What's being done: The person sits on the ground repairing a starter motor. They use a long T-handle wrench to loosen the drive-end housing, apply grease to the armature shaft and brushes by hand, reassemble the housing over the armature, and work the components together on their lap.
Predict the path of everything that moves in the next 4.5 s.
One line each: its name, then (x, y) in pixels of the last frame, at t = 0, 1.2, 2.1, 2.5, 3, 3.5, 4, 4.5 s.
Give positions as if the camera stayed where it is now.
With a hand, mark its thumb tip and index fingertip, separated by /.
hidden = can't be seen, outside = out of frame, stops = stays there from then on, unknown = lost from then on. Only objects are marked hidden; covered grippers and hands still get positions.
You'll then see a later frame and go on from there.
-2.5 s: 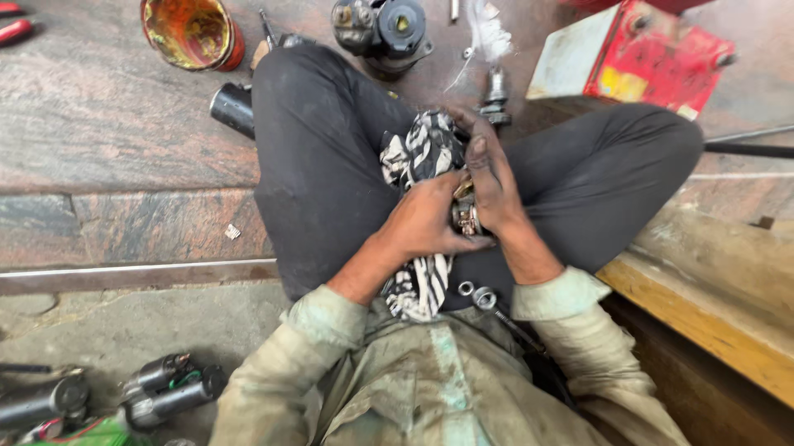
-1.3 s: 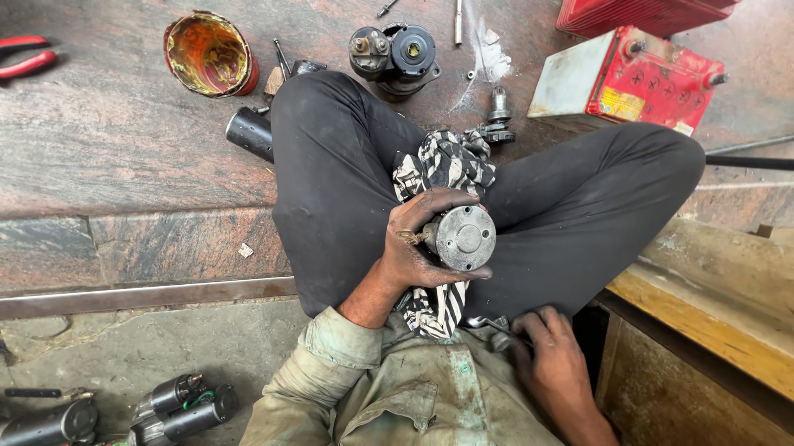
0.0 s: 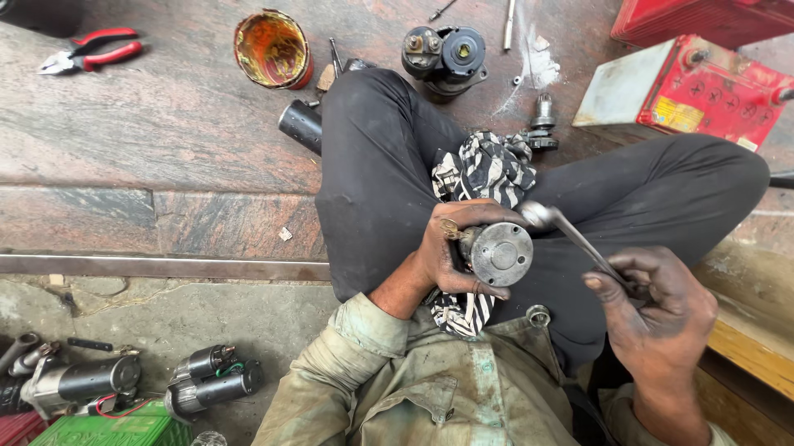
starter armature with round metal end cap: (496, 253) (505, 244) (502, 235) (503, 235) (492, 245) (508, 250) (514, 243) (522, 229)
silver double-ended ring spanner: (588, 249) (569, 239) (587, 219) (618, 221) (569, 292) (506, 321) stops
left hand: (506, 295)/(518, 219) (512, 286)/(523, 219) (512, 277)/(516, 216) (514, 275)/(516, 216) (500, 288)/(505, 221) (517, 291)/(517, 227) (520, 289)/(518, 218) (524, 276)/(540, 201)
right hand: (591, 273)/(610, 264) (593, 242)/(589, 239) (607, 227)/(608, 226) (613, 230)/(615, 228) (602, 292)/(590, 288) (563, 265)/(561, 245) (533, 259)/(546, 225) (640, 83)/(643, 63)

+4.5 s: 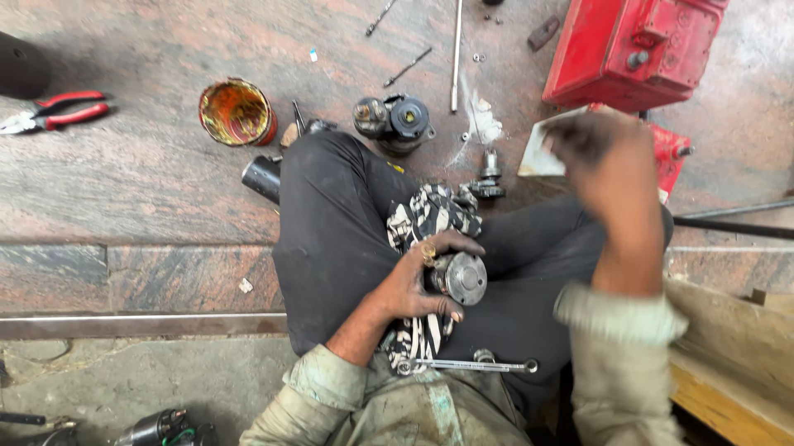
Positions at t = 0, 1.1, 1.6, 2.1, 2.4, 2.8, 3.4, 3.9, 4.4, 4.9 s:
starter armature with round metal end cap: (460, 278) (430, 221) (443, 257) (452, 264) (453, 269) (459, 274) (459, 269) (459, 267) (461, 260) (445, 248)
small metal screw: hidden hidden hidden hidden (487, 236) (486, 270) (481, 269) (480, 269) (482, 255) hidden
left hand: (464, 322)/(476, 250) (438, 243)/(442, 202) (457, 282)/(455, 233) (463, 294)/(465, 239) (457, 308)/(466, 244) (464, 311)/(474, 251) (468, 304)/(473, 245) (469, 299)/(474, 244) (463, 284)/(472, 229) (461, 281)/(457, 219)
right hand: (549, 148)/(550, 132) (490, 47)/(491, 42) (458, 169)/(452, 157) (478, 217)/(481, 202) (496, 243)/(500, 230) (493, 279)/(499, 264) (485, 274)/(490, 264) (483, 266)/(487, 260) (484, 260)/(489, 256) (508, 151)/(517, 153)

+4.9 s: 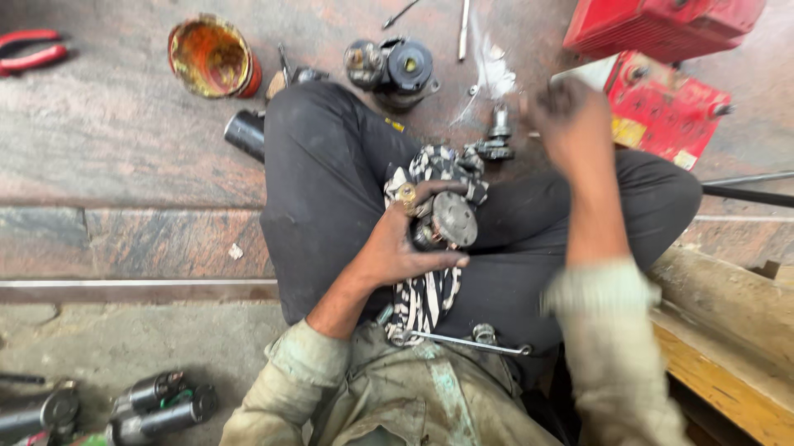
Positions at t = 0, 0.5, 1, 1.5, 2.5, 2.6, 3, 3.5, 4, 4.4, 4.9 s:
starter armature with round metal end cap: (447, 222) (410, 178) (404, 168) (414, 206) (428, 222) (428, 224) (428, 225) (430, 222) (428, 217) (427, 215) (421, 216)
small metal screw: outside outside hidden hidden (450, 188) (452, 197) (448, 215) (447, 220) (448, 217) (456, 210) (466, 210)
left hand: (463, 258)/(461, 189) (427, 200)/(407, 156) (428, 189)/(404, 144) (440, 232)/(417, 175) (452, 254)/(427, 193) (452, 256)/(428, 195) (453, 259)/(432, 197) (456, 257)/(434, 194) (455, 253)/(431, 190) (448, 242)/(421, 185) (430, 224)/(419, 183)
right hand: (522, 108)/(533, 110) (496, 9)/outside outside (470, 78)/(467, 73) (453, 201)/(451, 194) (453, 206)/(452, 193) (449, 220)/(448, 208) (449, 223)/(452, 212) (444, 217)/(451, 208) (447, 209)/(452, 206) (450, 212)/(453, 202)

